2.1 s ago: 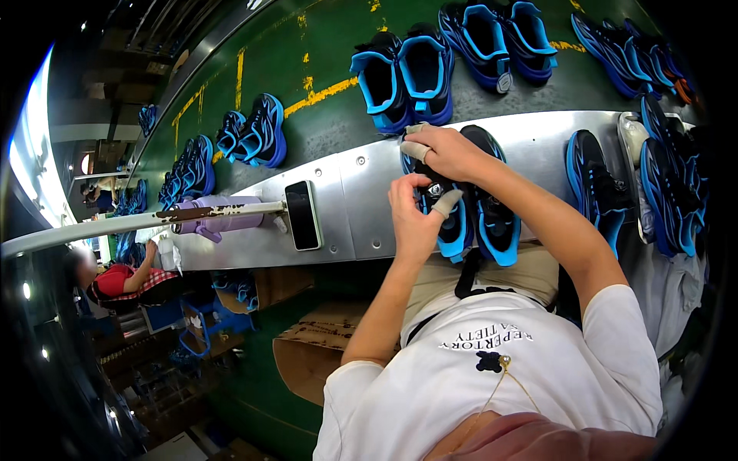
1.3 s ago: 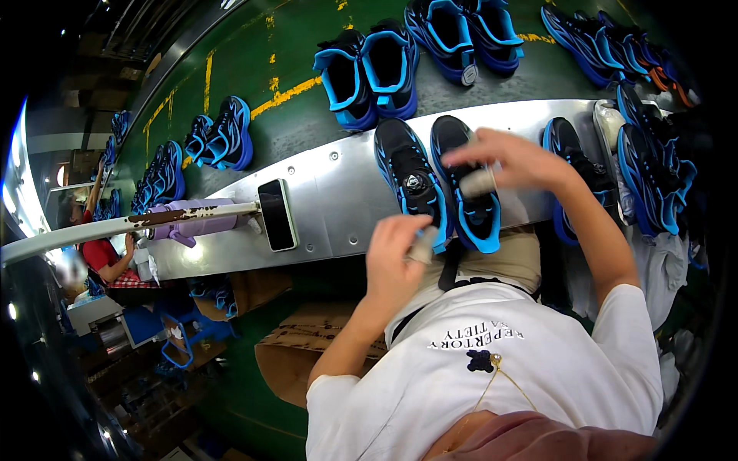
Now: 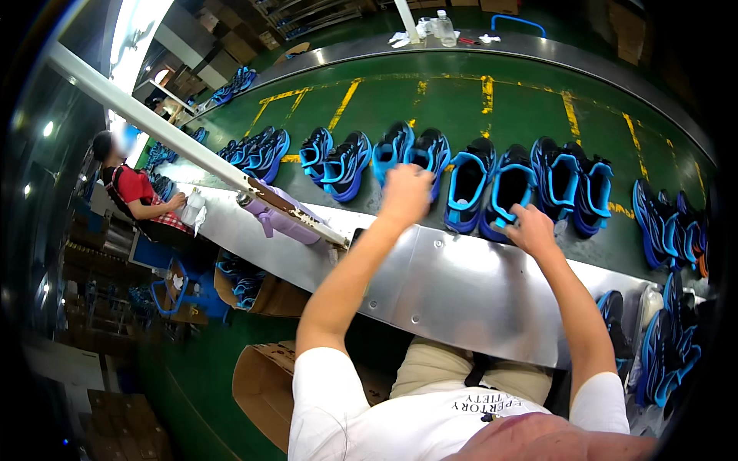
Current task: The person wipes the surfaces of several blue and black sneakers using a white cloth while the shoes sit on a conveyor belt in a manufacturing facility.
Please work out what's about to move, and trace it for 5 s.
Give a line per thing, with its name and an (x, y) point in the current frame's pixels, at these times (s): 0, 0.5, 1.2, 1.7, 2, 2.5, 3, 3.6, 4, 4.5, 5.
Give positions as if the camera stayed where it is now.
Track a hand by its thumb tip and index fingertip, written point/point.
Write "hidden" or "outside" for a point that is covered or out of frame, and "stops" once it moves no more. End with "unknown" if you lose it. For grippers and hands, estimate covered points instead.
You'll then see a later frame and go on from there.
black and blue sneaker: (468, 186) (476, 238) (487, 299) (480, 305) (486, 305) (487, 304) (491, 308) (499, 311) stops
black and blue sneaker: (509, 192) (552, 234) (533, 318) (533, 319) (544, 312) (547, 323) (544, 323) (549, 327) (549, 322) (552, 322) (546, 321)
left hand: (425, 188)/(430, 177) (493, 268)/(474, 261) (484, 309)/(507, 293) (476, 325)/(501, 300) (469, 327)/(499, 304) (456, 330)/(487, 295) (491, 319)/(491, 306) (493, 322)/(497, 305) (499, 321)/(506, 304) (504, 323)/(514, 303) (509, 323)/(522, 304)
right hand: (500, 228)/(514, 215) (550, 259)/(561, 254) (546, 322)/(542, 291) (549, 333)/(541, 315) (515, 334)/(518, 327) (505, 342)/(505, 311) (533, 331)/(516, 310) (526, 336)/(532, 325) (525, 341)/(533, 326) (541, 337)/(544, 318) (546, 335)/(552, 313)

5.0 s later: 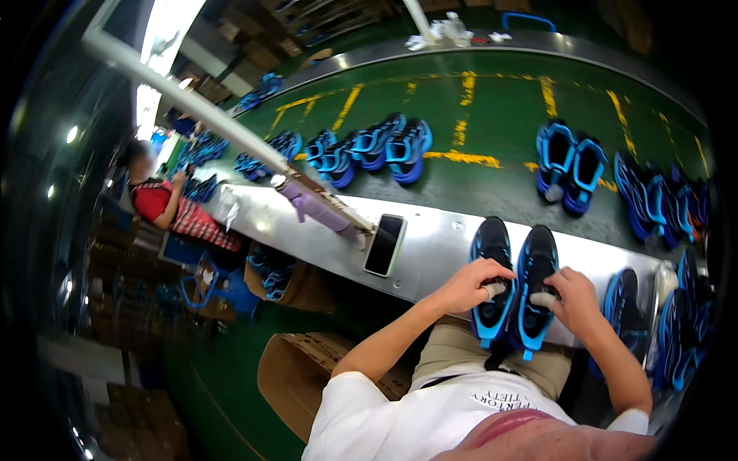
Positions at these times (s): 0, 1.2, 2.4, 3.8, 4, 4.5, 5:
left hand: (501, 292)/(512, 273) (533, 317)/(542, 315) (543, 331)/(544, 340) (518, 292)/(518, 264) (511, 302)/(514, 276) (505, 295)/(503, 279) (502, 304)/(516, 307)
right hand: (538, 305)/(545, 284) (539, 303)/(541, 286) (542, 304)/(547, 286) (524, 245)/(520, 225) (520, 249)/(517, 231) (521, 267)/(514, 253) (512, 293)/(510, 276)

